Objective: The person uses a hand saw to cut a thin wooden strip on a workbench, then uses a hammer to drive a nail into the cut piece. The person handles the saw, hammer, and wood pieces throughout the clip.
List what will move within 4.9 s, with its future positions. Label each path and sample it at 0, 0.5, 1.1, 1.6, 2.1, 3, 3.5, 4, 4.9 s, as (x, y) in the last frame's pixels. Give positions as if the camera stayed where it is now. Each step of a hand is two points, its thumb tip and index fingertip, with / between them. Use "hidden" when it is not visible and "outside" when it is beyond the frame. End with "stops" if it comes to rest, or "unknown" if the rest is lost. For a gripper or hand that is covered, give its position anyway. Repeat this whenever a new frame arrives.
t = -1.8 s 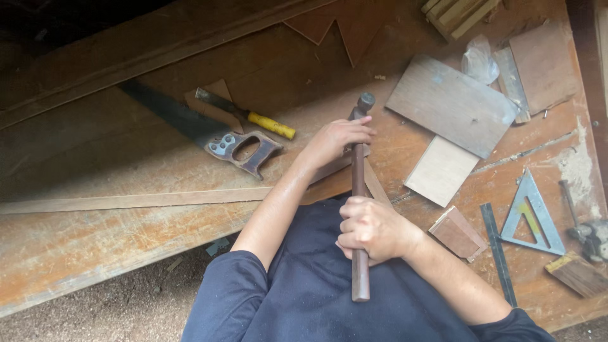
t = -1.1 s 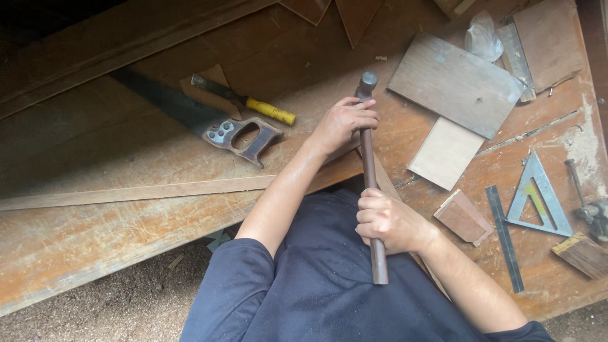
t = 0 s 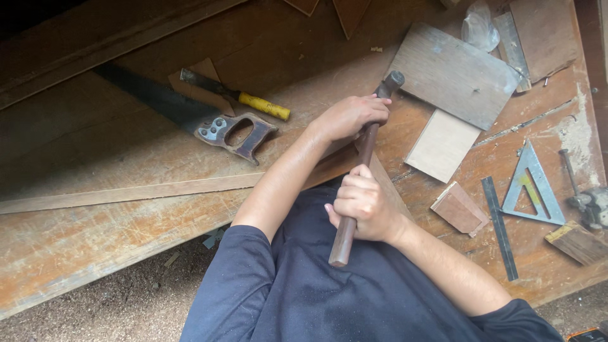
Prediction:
claw hammer with brown wooden handle: (366, 154) (372, 152) (429, 147) (446, 144) (460, 156) (449, 193) (415, 186) (408, 186) (420, 201)
L-shaped pair of joined wooden strips: (389, 190) (359, 157) (395, 204) (399, 197) (447, 212) (402, 227) (400, 222) (393, 222) (392, 218)
left hand: (365, 127)/(378, 121) (374, 126)/(386, 119) (361, 116)/(361, 99) (350, 152)/(342, 128) (374, 157)/(368, 127) (335, 158)/(340, 148) (328, 161)/(337, 156) (347, 148)/(344, 118) (331, 137)/(332, 122)
right hand: (327, 208)/(345, 214) (344, 204)/(359, 208) (423, 176)/(444, 189) (434, 178)/(452, 190) (454, 185)/(465, 193) (474, 255)/(504, 255) (417, 219)/(432, 198) (396, 182)/(411, 167) (408, 204)/(427, 188)

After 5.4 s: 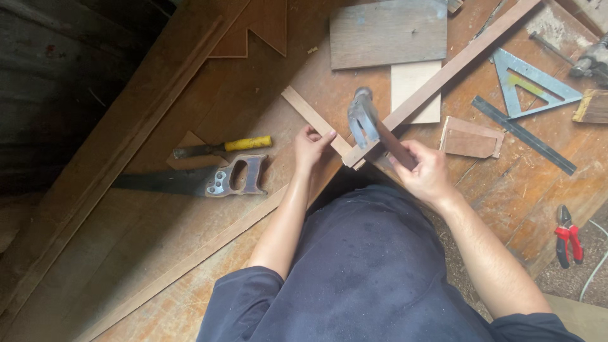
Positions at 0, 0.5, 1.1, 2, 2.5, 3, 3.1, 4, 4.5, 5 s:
claw hammer with brown wooden handle: (399, 152) (395, 165) (396, 161) (383, 162) (367, 146) (386, 156) (379, 151) (386, 160) (396, 177) (388, 176)
L-shaped pair of joined wooden strips: (401, 114) (394, 117) (354, 89) (349, 83) (353, 88) (353, 90) stops
left hand: (333, 135)/(323, 131) (320, 144)/(314, 134) (305, 132)/(299, 131) (323, 113)/(318, 110) (314, 116)/(314, 107) (315, 116)/(315, 106) (315, 115)/(314, 108) stops
right hand: (393, 161)/(396, 152) (388, 169)/(390, 160) (386, 165)/(389, 144) (374, 159)/(373, 144) (367, 152)/(358, 125) (386, 165)/(381, 139) (381, 160)/(379, 131) (381, 165)/(385, 146) (389, 176)/(392, 162) (380, 171)/(385, 160)

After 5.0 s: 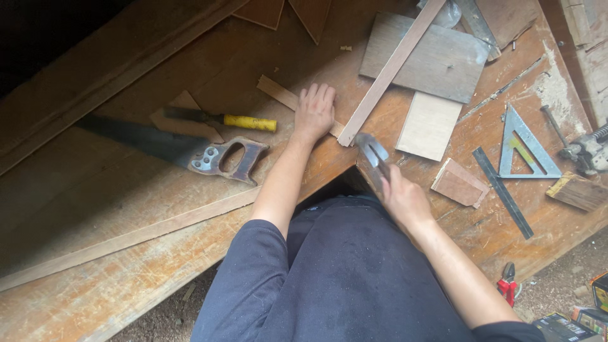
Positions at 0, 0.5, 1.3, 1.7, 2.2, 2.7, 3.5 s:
claw hammer with brown wooden handle: (391, 186) (410, 192) (431, 188) stops
L-shaped pair of joined wooden strips: (376, 90) (375, 88) (397, 83) (411, 141) (407, 141) (383, 176) (387, 172)
left hand: (331, 103)/(331, 98) (337, 109)/(337, 97) (356, 143)/(361, 127) (337, 147)/(333, 121) (329, 119)/(320, 87) (335, 138)/(328, 116) (337, 143)/(341, 113)
right hand: (384, 179)/(390, 169) (400, 184)/(407, 171) (420, 157)/(431, 144) (466, 132)/(532, 128) (438, 162)/(439, 148) (390, 199)/(400, 180) (391, 195)/(404, 179)

